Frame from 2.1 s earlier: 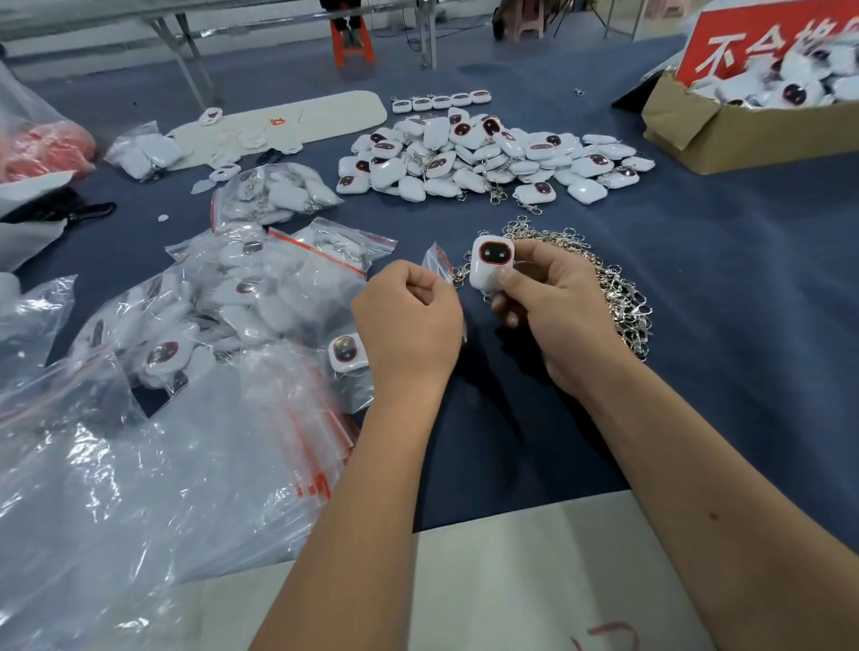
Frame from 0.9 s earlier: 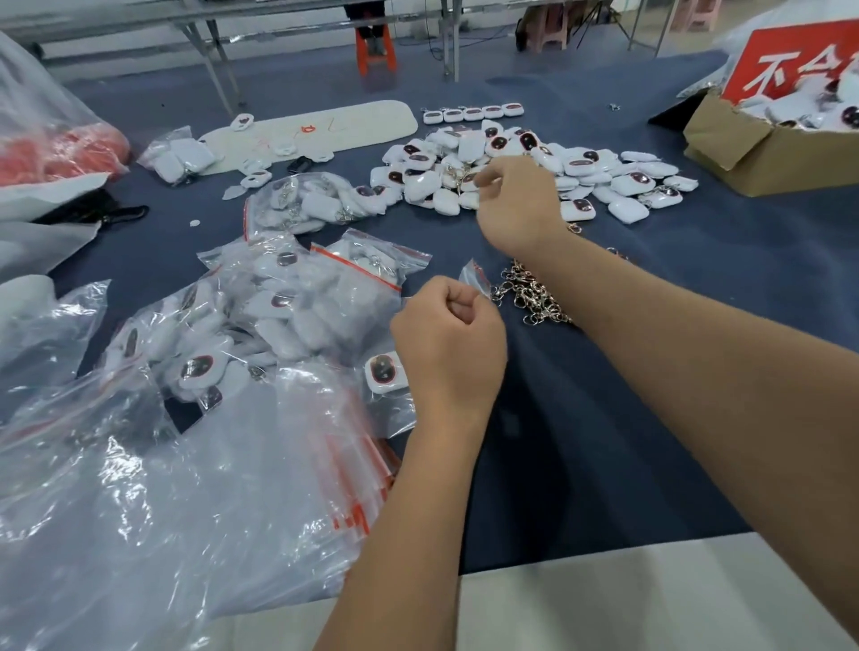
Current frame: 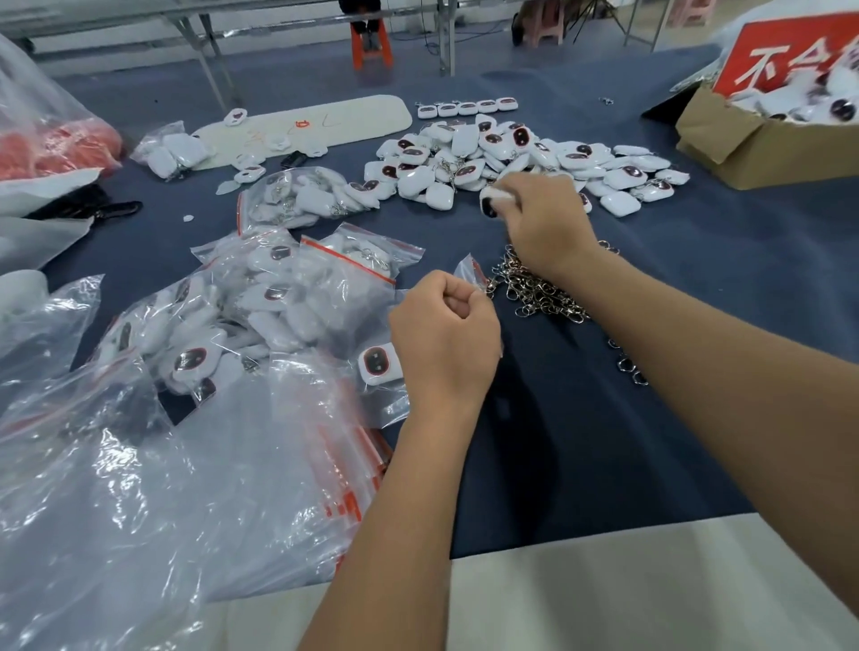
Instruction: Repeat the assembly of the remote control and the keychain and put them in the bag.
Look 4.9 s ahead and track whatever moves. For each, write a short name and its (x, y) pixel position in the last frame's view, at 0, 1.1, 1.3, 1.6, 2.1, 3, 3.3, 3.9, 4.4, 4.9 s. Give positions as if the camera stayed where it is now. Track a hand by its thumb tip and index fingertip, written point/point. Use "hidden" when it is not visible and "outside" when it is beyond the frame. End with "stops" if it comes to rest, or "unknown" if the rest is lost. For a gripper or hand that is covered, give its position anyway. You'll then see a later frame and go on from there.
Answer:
small clear zip bag: (389, 354) (402, 354) (399, 354) (397, 354) (425, 341) (407, 349) (403, 351) (415, 352) (444, 344) (444, 345)
white remote keychain: (498, 200) (505, 286) (498, 284) (498, 278) (562, 253) (525, 270) (502, 296) (484, 325) (467, 353) (467, 355)
left hand: (469, 300)/(480, 306) (499, 279)/(502, 286) (497, 275)/(495, 287) (488, 271)/(494, 287) (524, 309)/(527, 309) (479, 308)/(482, 321) (476, 298)/(475, 312) (506, 292)/(511, 306) (583, 316)/(571, 342) (609, 339)/(587, 359)
right hand: (504, 199)/(503, 203) (521, 281)/(493, 272) (517, 289)/(486, 274) (499, 298)/(481, 276) (548, 268)/(540, 260) (533, 267)/(536, 263) (525, 286)/(509, 283) (513, 296)/(495, 310) (599, 226)/(569, 216) (580, 219)/(576, 200)

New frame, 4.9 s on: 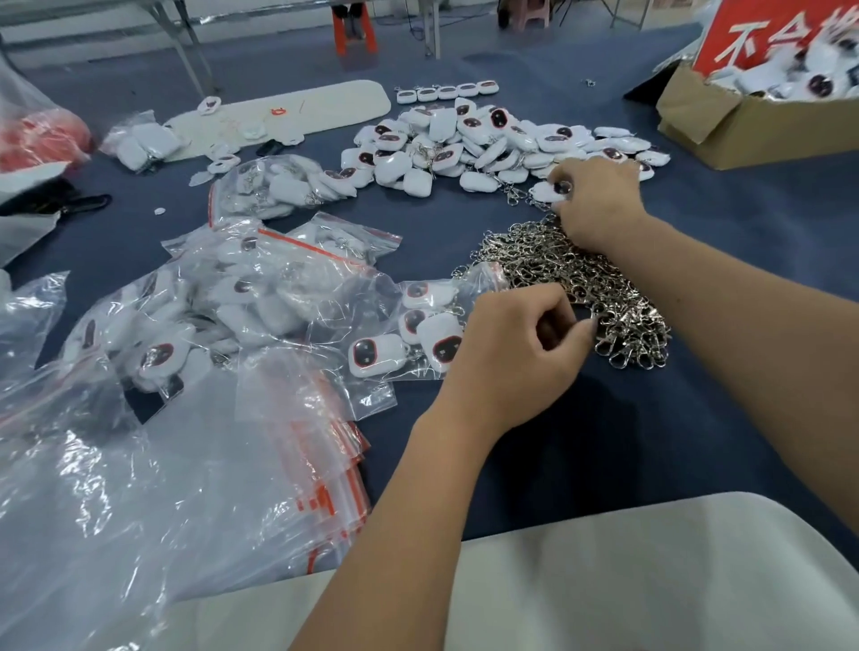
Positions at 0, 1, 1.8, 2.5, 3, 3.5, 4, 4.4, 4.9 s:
small clear zip bag: (419, 333) (390, 339) (386, 338) (388, 339) (382, 340) (364, 345) stops
white remote keychain: (442, 342) (399, 343) (393, 342) (393, 342) (387, 344) hidden hidden hidden hidden
white remote keychain: (552, 191) (504, 265) (505, 260) (509, 263) (493, 259) (512, 247) (509, 241) (471, 275) (450, 284)
left hand: (584, 323)/(562, 343) (457, 309)/(477, 283) (478, 264)/(483, 302) (489, 267)/(493, 307) (456, 262)/(471, 308) (487, 282)/(442, 276) (443, 269)/(451, 297) (428, 253)/(429, 279) (456, 253)/(444, 282)
right hand: (559, 202)/(555, 183) (503, 273)/(511, 237) (508, 261)/(504, 244) (501, 267)/(499, 249) (493, 273)/(488, 236) (503, 257)/(506, 227) (502, 242)/(502, 238) (469, 287)/(464, 280) (479, 266)/(458, 282)

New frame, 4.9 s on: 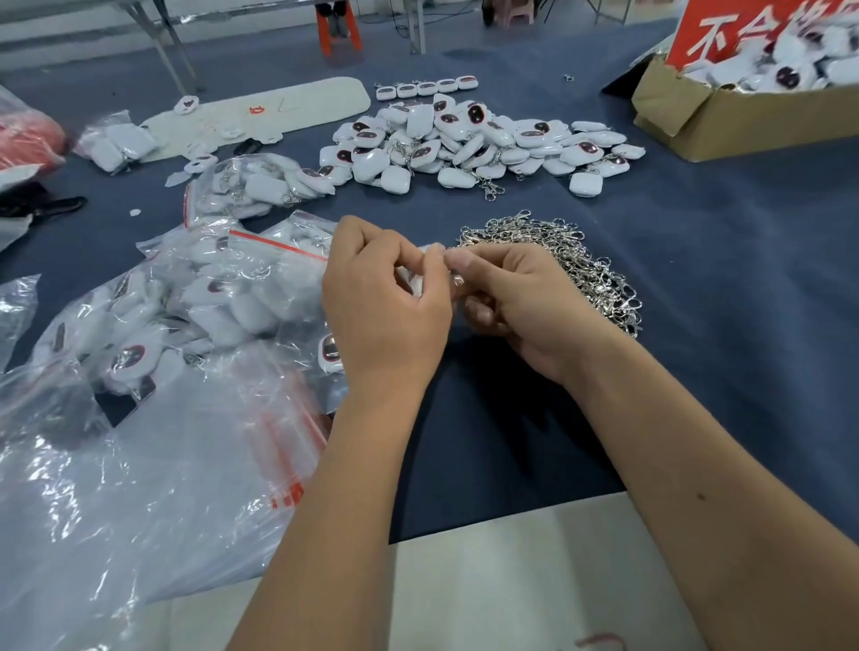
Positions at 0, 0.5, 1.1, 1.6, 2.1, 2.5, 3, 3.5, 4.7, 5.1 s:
small clear zip bag: (333, 346) (332, 342) (385, 323) (376, 324) (347, 333) (346, 335) (341, 336) (340, 335) (328, 344) (321, 348)
white remote keychain: (585, 184) (585, 184) (584, 185) (583, 186) (476, 279) (467, 291) (462, 286) (447, 263) (466, 243) hidden
left hand: (428, 248)/(417, 277) (406, 225)/(406, 256) (529, 298)/(519, 320) (506, 298)/(498, 317) (457, 264)/(459, 279) (450, 266)/(453, 274) (447, 261)/(448, 276) (430, 253)/(430, 250) (416, 254)/(421, 253) (410, 251)/(415, 246)
right hand: (453, 260)/(433, 277) (425, 285)/(407, 296) (561, 197)/(548, 195) (598, 184)/(587, 170) (482, 261)/(475, 257) (471, 269)/(455, 266) (469, 265)/(464, 251) (452, 283)/(443, 267) (458, 255)/(452, 254) (425, 309)/(425, 321)

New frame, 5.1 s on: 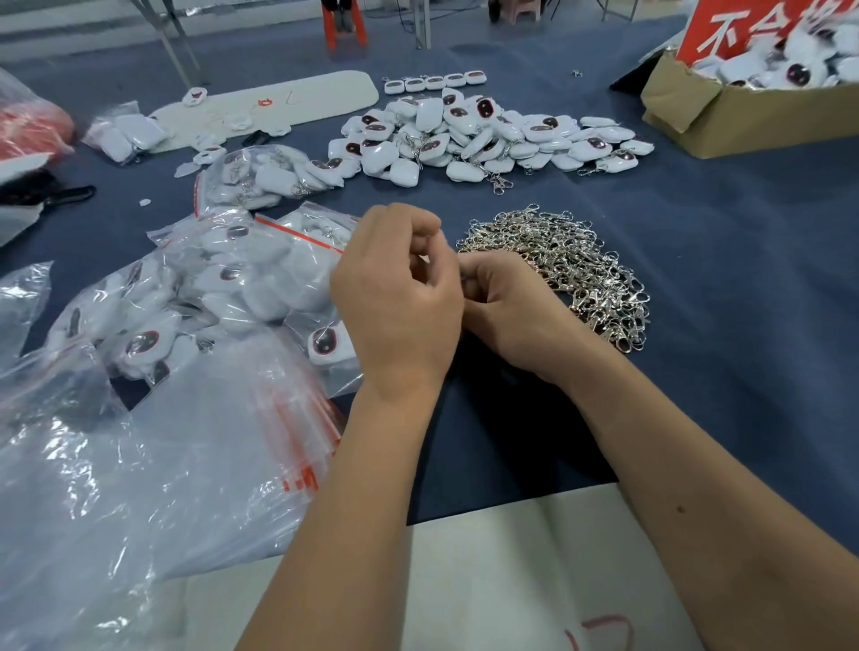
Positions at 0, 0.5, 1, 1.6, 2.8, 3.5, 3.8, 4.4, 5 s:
small clear zip bag: (333, 336) (334, 340) (359, 325) (357, 323) (353, 323) (352, 324) (349, 323) (341, 328) (335, 332)
white remote keychain: (464, 172) (464, 172) (466, 186) (468, 200) (471, 239) (463, 236) (484, 228) (490, 218) hidden
left hand: (422, 241)/(427, 236) (412, 229)/(416, 224) (471, 274)/(475, 270) (470, 276)/(481, 269) (461, 233)/(461, 237) (446, 227)/(446, 234) (420, 244)/(427, 228) (424, 250)/(422, 255) (422, 233)/(428, 229)
right hand: (434, 300)/(435, 312) (485, 267)/(452, 253) (463, 203)/(444, 167) (476, 209)/(477, 196) (477, 246)/(456, 246) (462, 262)/(458, 244) (479, 250)/(481, 233) (486, 236)/(485, 229) (430, 275)/(423, 295)

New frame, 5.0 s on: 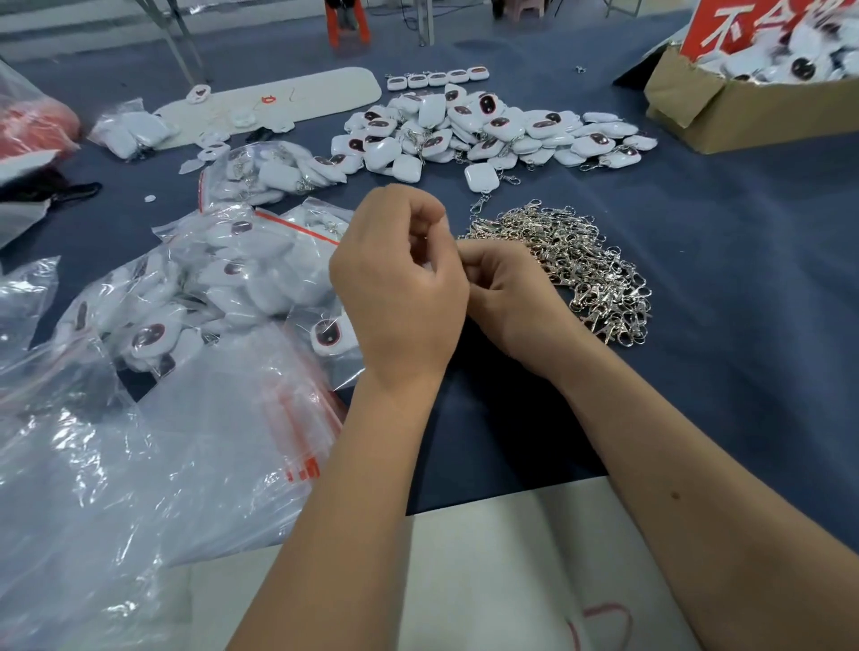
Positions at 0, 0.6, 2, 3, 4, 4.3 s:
small clear zip bag: (338, 325) (346, 328) (358, 315) stops
white remote keychain: (482, 177) (482, 177) (485, 158) (481, 241) (495, 230) (515, 216)
left hand: (424, 226)/(430, 223) (435, 232)/(442, 229) (467, 261)/(471, 263) (468, 235)/(472, 226) (432, 252)/(441, 241) (480, 281)/(454, 265)
right hand: (432, 269)/(426, 289) (446, 290)/(438, 311) (489, 165)/(492, 139) (482, 247)/(480, 225) (479, 255)/(497, 209) (498, 236)/(518, 198)

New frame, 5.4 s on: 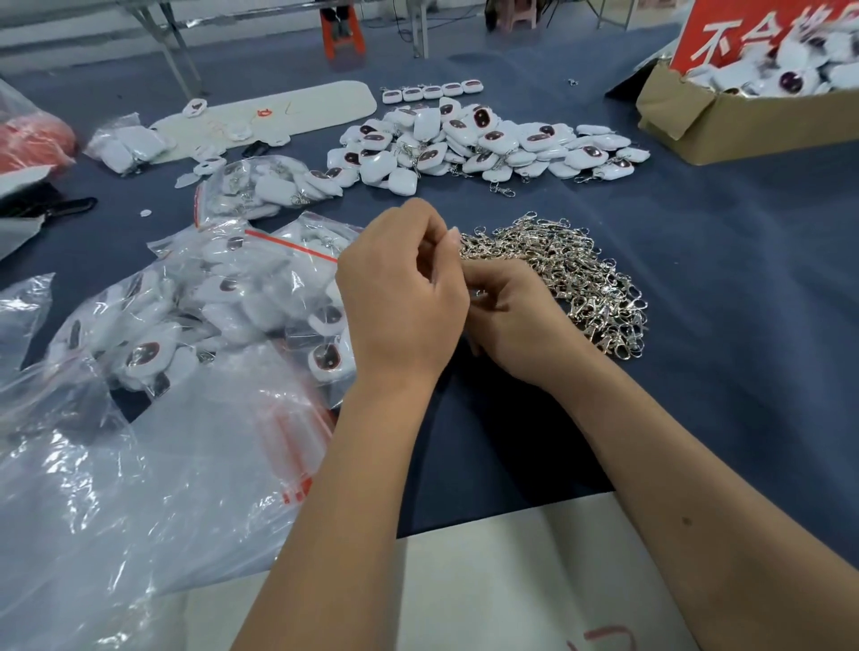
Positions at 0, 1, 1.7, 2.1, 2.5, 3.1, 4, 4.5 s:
small clear zip bag: (336, 333) (360, 330) (348, 334) (351, 335) (354, 334) (353, 333) (343, 339) (344, 340)
white remote keychain: hidden (464, 183) (487, 236) (499, 255) (501, 249) (497, 251) (467, 259) hidden
left hand: (444, 231)/(438, 253) (479, 265)/(476, 281) (439, 247)/(444, 254) (459, 255)/(474, 255) (463, 257)/(472, 249) (457, 267)/(465, 263) (430, 256)/(431, 251) (444, 247)/(448, 244)
right hand: (447, 297)/(426, 301) (453, 200)/(455, 164) (478, 253)/(479, 228) (488, 250)/(488, 245) (484, 257)/(490, 242) (482, 258)/(488, 243) (480, 258)/(475, 250) (436, 304)/(432, 322)

